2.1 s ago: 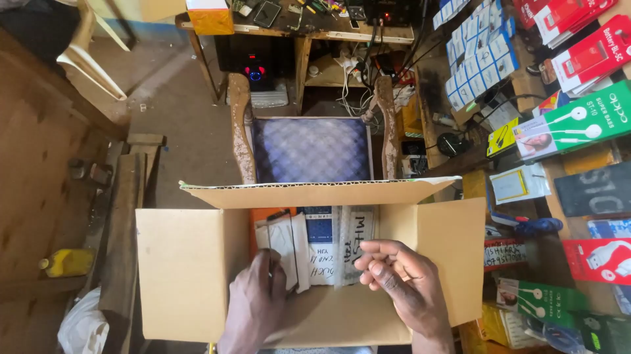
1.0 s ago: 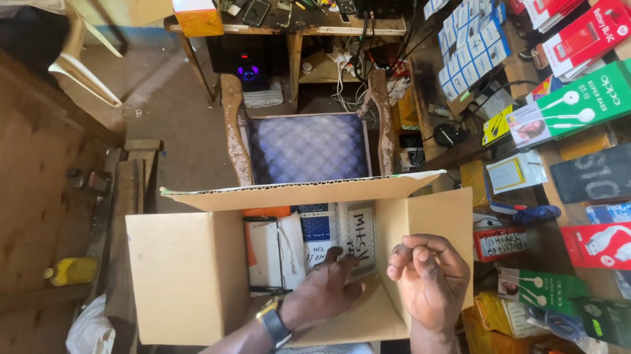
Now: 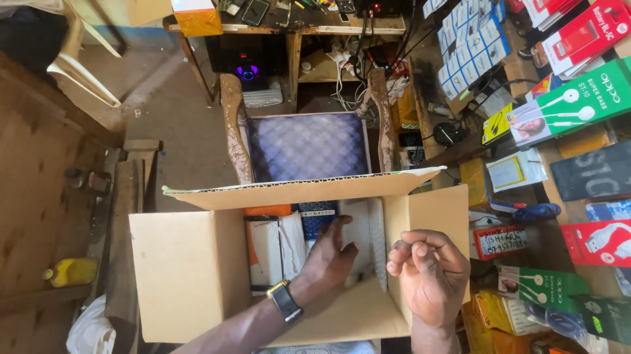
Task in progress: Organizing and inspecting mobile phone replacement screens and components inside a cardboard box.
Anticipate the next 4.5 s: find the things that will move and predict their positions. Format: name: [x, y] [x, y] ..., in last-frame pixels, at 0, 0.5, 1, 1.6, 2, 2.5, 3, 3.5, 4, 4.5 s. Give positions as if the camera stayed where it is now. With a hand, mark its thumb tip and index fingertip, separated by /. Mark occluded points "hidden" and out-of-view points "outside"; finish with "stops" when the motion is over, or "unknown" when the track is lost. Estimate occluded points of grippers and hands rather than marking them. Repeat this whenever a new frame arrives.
blue and white YJH screen package: [317, 228] [317, 228] [314, 230] [329, 269] [331, 288] [321, 276] [303, 268] [308, 270] [321, 270] [319, 268]
left hand: [353, 244]/[350, 218] [366, 267]/[361, 250] [332, 264]/[336, 258] [308, 285]/[308, 279] [282, 280]/[308, 275] [300, 276]/[308, 257] [288, 267]/[291, 258] [287, 277]/[296, 258] [297, 279]/[305, 266] [311, 259]/[305, 261]
right hand: [420, 252]/[404, 238] [415, 251]/[402, 237] [415, 253]/[401, 239] [395, 254]/[383, 238] [361, 265]/[345, 252] [361, 276]/[352, 260] [361, 266]/[350, 246] [351, 271]/[345, 246] [354, 276]/[345, 256] [421, 263]/[417, 243]

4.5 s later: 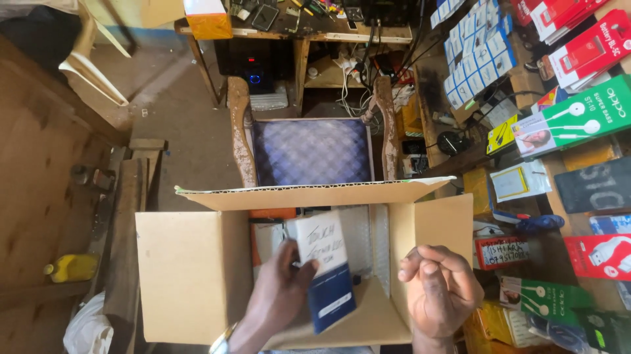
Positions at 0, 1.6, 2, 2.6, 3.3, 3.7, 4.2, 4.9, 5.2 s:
blue and white YJH screen package: [323, 270] hidden [361, 252] [361, 252] hidden hidden hidden hidden hidden
bubble-wrapped screen with black marker lettering: [380, 243] [365, 238] [369, 247] [369, 247] [369, 247] hidden hidden hidden hidden
screen in plain white foam wrap: [321, 227] [321, 227] [321, 227] [321, 227] [359, 234] [350, 240] [359, 233] stops
left hand: [315, 261]/[309, 263] [361, 266]/[364, 240] [354, 265]/[343, 250] [324, 280]/[355, 254] [336, 250]/[357, 238] [348, 226]/[335, 226] [356, 257]/[331, 222] [347, 263]/[339, 227] [346, 256]/[345, 230]
right hand: [426, 268]/[422, 249] [420, 255]/[415, 240] [417, 254]/[413, 239] stops

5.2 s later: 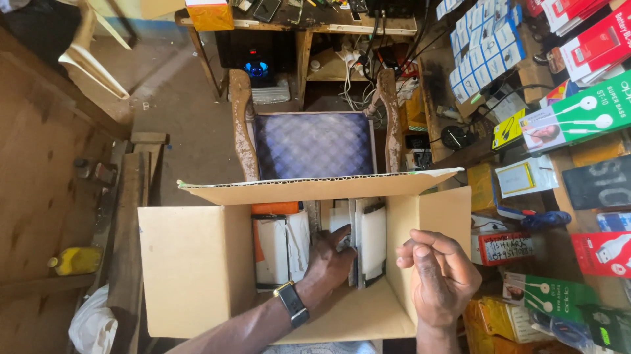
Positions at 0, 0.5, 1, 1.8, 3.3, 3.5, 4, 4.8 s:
white foam sleeve marked NRS: hidden hidden [337, 254] [335, 281] [327, 301] [319, 298] [317, 302] [321, 277]
black-framed touchscreen glass: hidden hidden hidden [327, 245] [360, 268] [353, 257] [356, 258] [370, 242]
left hand: [349, 253]/[348, 226] [350, 246]/[354, 227] [343, 255]/[346, 236] [315, 284]/[323, 275] [311, 287]/[331, 294] [305, 280]/[324, 283] [323, 272]/[331, 256] [327, 324]/[339, 266]
right hand: [422, 251]/[416, 235] [420, 250]/[415, 233] [420, 251]/[413, 234] [412, 249]/[406, 234] [399, 256]/[383, 239] [384, 266]/[376, 240] [378, 264]/[373, 226] [395, 249]/[395, 204]

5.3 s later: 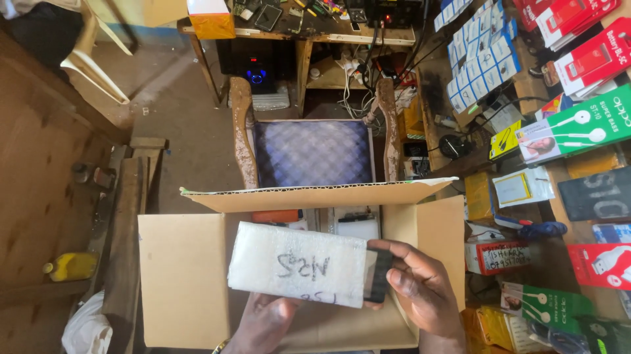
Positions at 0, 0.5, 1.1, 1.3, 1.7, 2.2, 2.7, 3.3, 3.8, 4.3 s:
white foam sleeve marked NRS: [298, 265] [291, 260] [293, 262] [293, 261] [289, 256] [280, 257] [282, 261] [280, 268] [268, 266] [252, 263]
black-framed touchscreen glass: [363, 274] [348, 290] [347, 296] [347, 294] [349, 283] [342, 284] [343, 288] [341, 293] [337, 293] [333, 287]
left hand: [286, 302]/[294, 260] [273, 257]/[293, 220] [270, 246]/[294, 219] [271, 244]/[292, 219] [265, 241]/[286, 217] [258, 244]/[277, 217] [254, 255]/[278, 217] [254, 274]/[274, 218] [224, 277]/[253, 214] [187, 268]/[234, 213]
right hand: [393, 273]/[369, 245] [381, 282]/[363, 267] [386, 274]/[361, 274] [376, 275]/[356, 274] [349, 300]/[348, 258] [373, 278]/[350, 257] [375, 275]/[350, 264] [369, 288]/[350, 269] [372, 292]/[351, 273] [375, 286]/[355, 271]

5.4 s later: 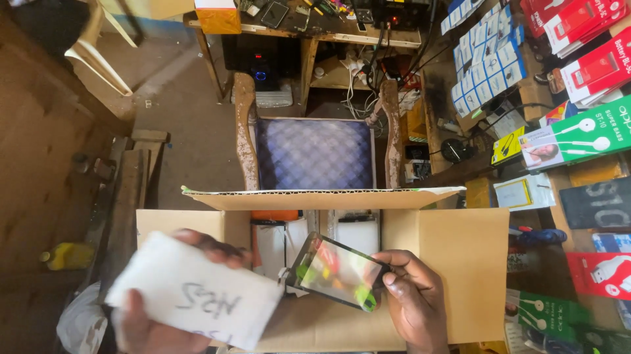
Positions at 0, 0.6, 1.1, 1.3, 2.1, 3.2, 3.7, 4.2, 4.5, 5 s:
white foam sleeve marked NRS: [195, 291] [285, 310] [297, 313] [305, 312] [302, 305] [321, 286] [309, 270] [286, 271] [269, 263] [262, 266]
black-framed touchscreen glass: [337, 272] [337, 272] [352, 294] [364, 287] [348, 271] [359, 272] [356, 292] [362, 284] [352, 299] [327, 329]
left hand: [130, 299]/[194, 242] [266, 302]/[300, 268] [281, 321]/[340, 256] [293, 313]/[335, 262] [286, 304]/[326, 262] [327, 271]/[330, 237] [316, 254]/[309, 229] [257, 244]/[299, 239] [221, 224]/[265, 219] [211, 224]/[261, 227]
right hand: [389, 277]/[374, 260] [391, 278]/[376, 261] [381, 277]/[366, 269] [379, 276]/[362, 275] [400, 292]/[352, 276] [405, 307]/[352, 262] [402, 337]/[360, 276] [398, 332]/[361, 273] [402, 337]/[355, 299] [375, 338]/[337, 310]

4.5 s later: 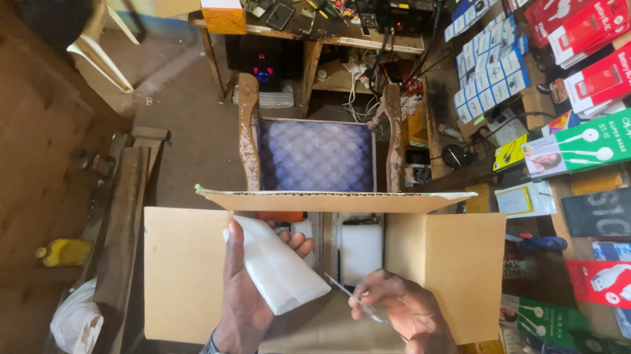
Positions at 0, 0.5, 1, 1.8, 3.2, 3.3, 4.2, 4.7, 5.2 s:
white foam sleeve marked NRS: [277, 266] [271, 269] [245, 268] [316, 310] [356, 326] [356, 325] [329, 314] stops
black-framed touchscreen glass: [363, 305] [338, 335] [356, 339] [358, 283] [418, 304] [413, 296] [372, 266] [367, 259] [356, 272]
left hand: [231, 226]/[273, 222] [222, 226]/[269, 230] [195, 234]/[241, 207] [313, 340]/[355, 284] outside/[383, 299] outside/[382, 292] [323, 290]/[374, 302] [323, 275]/[378, 313] [321, 276]/[378, 312]
right hand: [415, 344]/[365, 305] [388, 346]/[347, 316] [405, 352]/[360, 315] [364, 324]/[367, 266] [412, 307]/[413, 294] [403, 305]/[406, 291] [392, 281]/[393, 237] [395, 272]/[408, 231] [384, 270]/[373, 263]

